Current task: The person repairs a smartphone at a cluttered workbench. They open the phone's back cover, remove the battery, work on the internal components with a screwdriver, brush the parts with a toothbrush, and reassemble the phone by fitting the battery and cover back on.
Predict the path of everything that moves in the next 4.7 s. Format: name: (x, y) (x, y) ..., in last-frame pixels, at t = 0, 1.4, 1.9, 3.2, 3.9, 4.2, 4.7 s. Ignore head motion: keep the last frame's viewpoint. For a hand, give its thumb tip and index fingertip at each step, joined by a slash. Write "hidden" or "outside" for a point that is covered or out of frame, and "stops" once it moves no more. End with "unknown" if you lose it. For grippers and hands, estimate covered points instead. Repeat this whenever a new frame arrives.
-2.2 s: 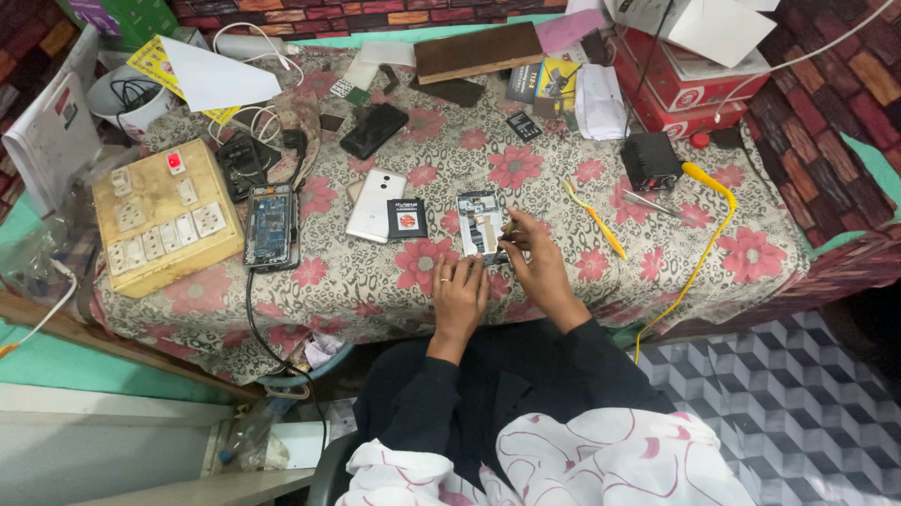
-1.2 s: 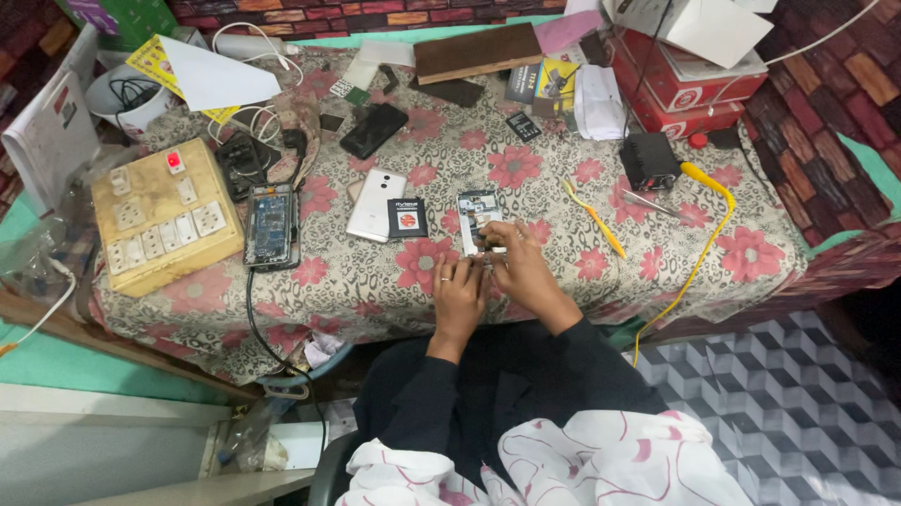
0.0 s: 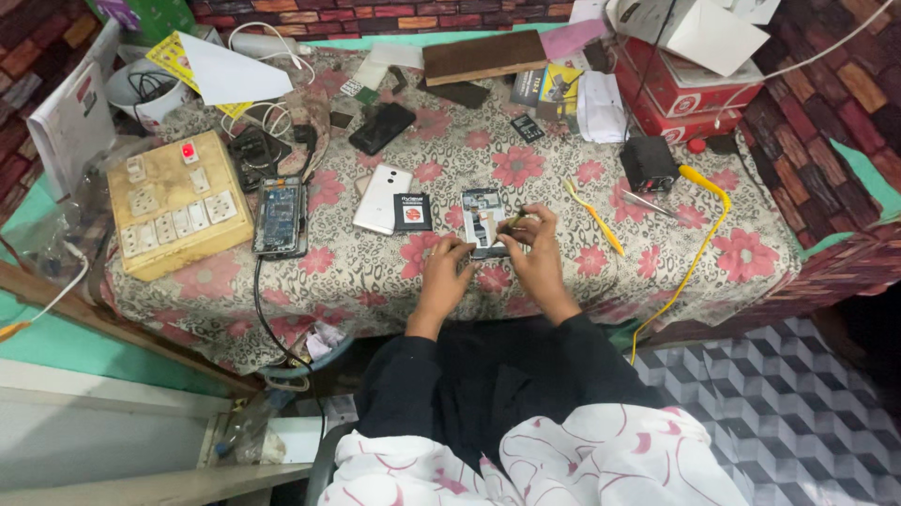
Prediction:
small black and green screwdriver: (511, 224) (479, 235) (488, 224) (470, 237) (473, 246) (468, 239) (507, 221)
right hand: (504, 236)/(526, 208) (478, 246)/(483, 217) (484, 237)/(498, 203) (461, 248)/(470, 222) (473, 254)/(472, 227) (469, 249)/(469, 222) (494, 233)/(518, 203)

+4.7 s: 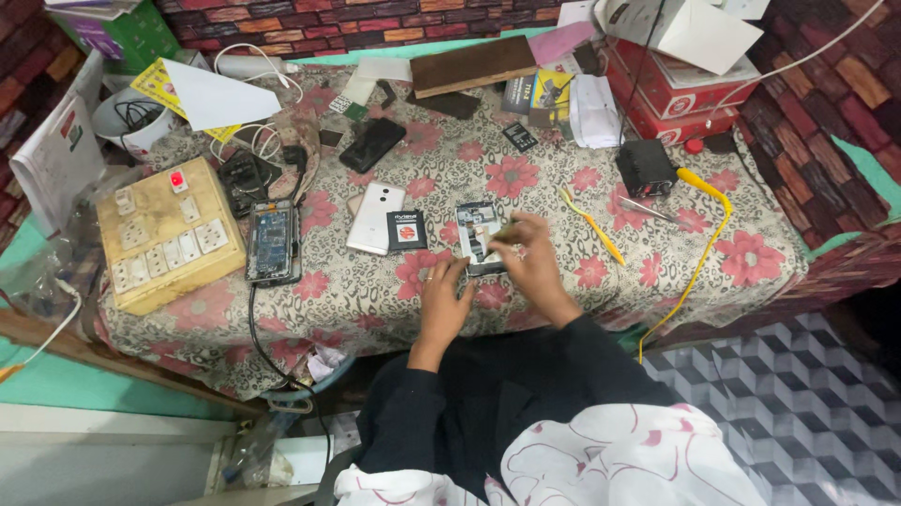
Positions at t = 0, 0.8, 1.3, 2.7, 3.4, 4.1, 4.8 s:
small black and green screwdriver: (504, 232) (525, 237) (521, 238) (513, 232) (511, 241) (518, 230) (556, 240)
right hand: (492, 245)/(514, 213) (513, 249)/(534, 220) (509, 250)/(528, 224) (514, 248)/(523, 216) (506, 252)/(514, 222) (501, 245)/(527, 217) (589, 238)/(585, 219)

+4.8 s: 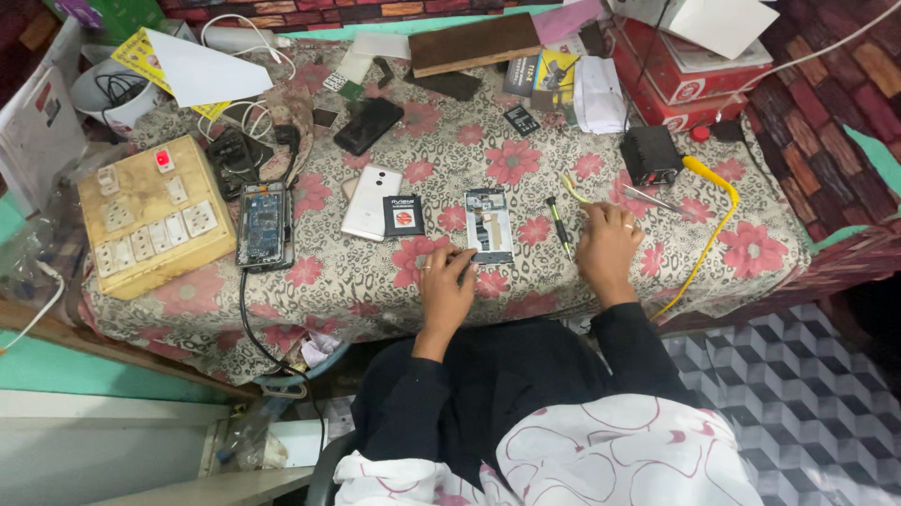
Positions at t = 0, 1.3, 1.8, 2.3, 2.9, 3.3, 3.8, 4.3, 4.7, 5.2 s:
left hand: (475, 269)/(473, 252) (479, 237)/(479, 215) unknown
right hand: (588, 226)/(585, 206) (581, 238)/(574, 225) (578, 235)/(573, 226) (580, 237)/(573, 228) (578, 241)/(572, 232) (578, 238)/(571, 233) (575, 238)/(570, 233) (512, 240)/(499, 224) (496, 225)/(492, 214) (493, 216)/(488, 211)

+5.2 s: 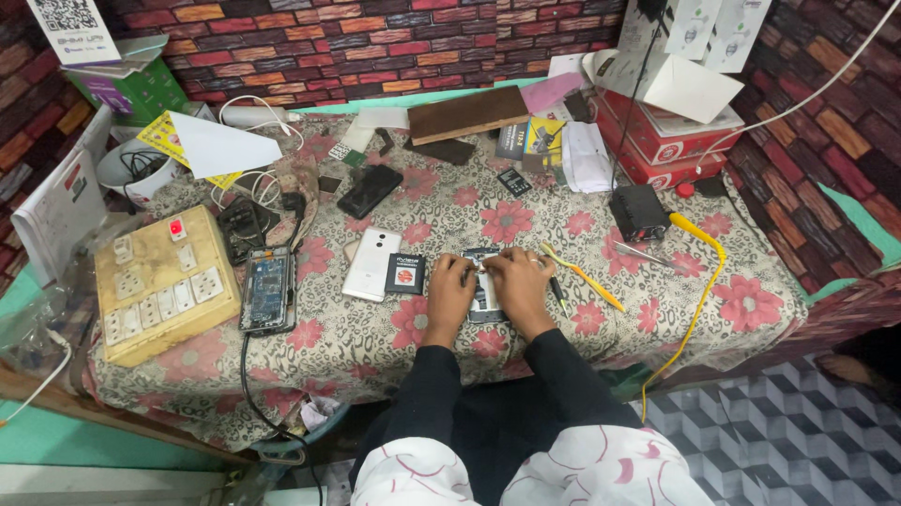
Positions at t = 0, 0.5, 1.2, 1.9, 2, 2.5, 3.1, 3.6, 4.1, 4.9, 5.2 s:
left hand: (473, 273)/(471, 267) (475, 272)/(471, 266) (479, 281)/(481, 255) (580, 436)/(642, 416) (601, 464)/(666, 441) outside/(681, 501) (595, 497)/(599, 483) (611, 500)/(619, 487) (383, 323)/(396, 297) (338, 240)/(350, 234) (425, 272)/(418, 273)
right hand: (492, 270)/(487, 264) (485, 269)/(485, 262) (486, 274)/(484, 261) (487, 266)/(481, 256) (487, 265)/(482, 256) (487, 264)/(484, 258) (488, 262)/(482, 253) (487, 269)/(485, 231) (448, 378)/(437, 352) (403, 457)/(417, 442) (383, 476)/(399, 462)

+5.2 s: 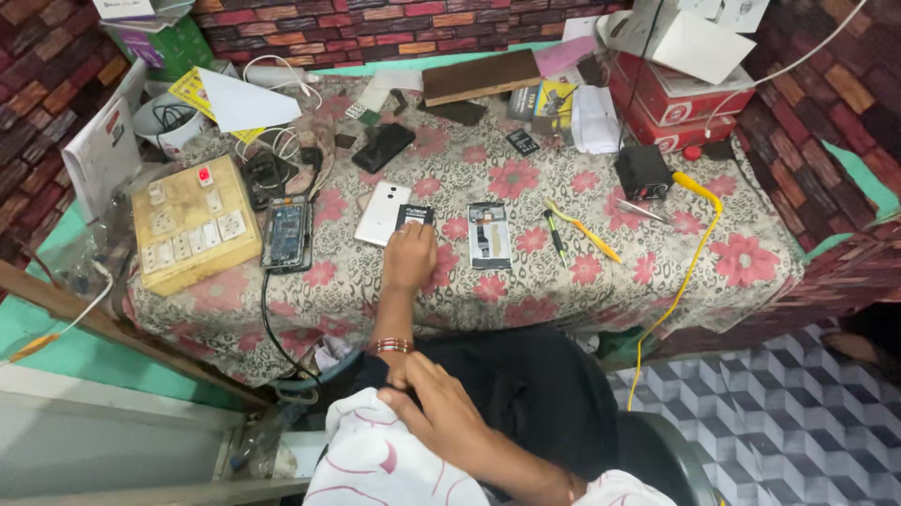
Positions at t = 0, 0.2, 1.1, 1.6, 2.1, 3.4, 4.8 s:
black phone battery with red and white label: (415, 218) (415, 218) (415, 218) (415, 218) (447, 222) (489, 243) (487, 245)
left hand: (433, 229)/(427, 231) (377, 196)/(377, 197) (426, 234)/(410, 207) (448, 250)/(436, 216) (449, 261)/(447, 207) (489, 251)/(478, 232) (487, 251)/(478, 232)
right hand: (386, 399)/(402, 389) (416, 396)/(425, 379) (441, 381)/(443, 365) (505, 212)/(509, 205) (516, 213)/(512, 204) (509, 232)/(504, 223) (496, 244)/(489, 224)

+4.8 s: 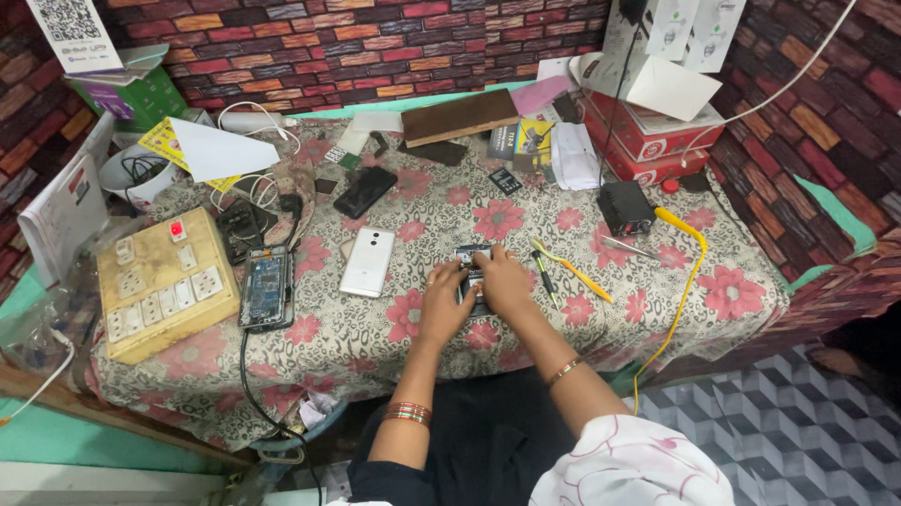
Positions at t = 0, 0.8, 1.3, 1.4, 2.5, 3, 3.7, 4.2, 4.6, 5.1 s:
yellow toothbrush: (576, 271) (576, 271) (576, 271) (576, 271) (576, 271) (574, 264) (526, 326) (505, 328) (514, 319) (530, 308)
left hand: (475, 287)/(465, 268) (473, 288)/(465, 269) (474, 288)/(466, 269) (474, 289)/(467, 269) (466, 279)/(463, 276) (462, 292)/(462, 270) (456, 293)/(474, 271) (451, 296)/(474, 272) (454, 294)/(473, 273) (477, 298)/(473, 280)
right hand: (484, 279)/(475, 260) (502, 265)/(488, 256) (492, 259)/(486, 257) (492, 258)/(487, 256) (506, 264)/(497, 243) (590, 274)/(592, 254) (549, 347)/(533, 317) (542, 347)/(515, 318) (552, 335)/(523, 309) (563, 324)/(540, 299)

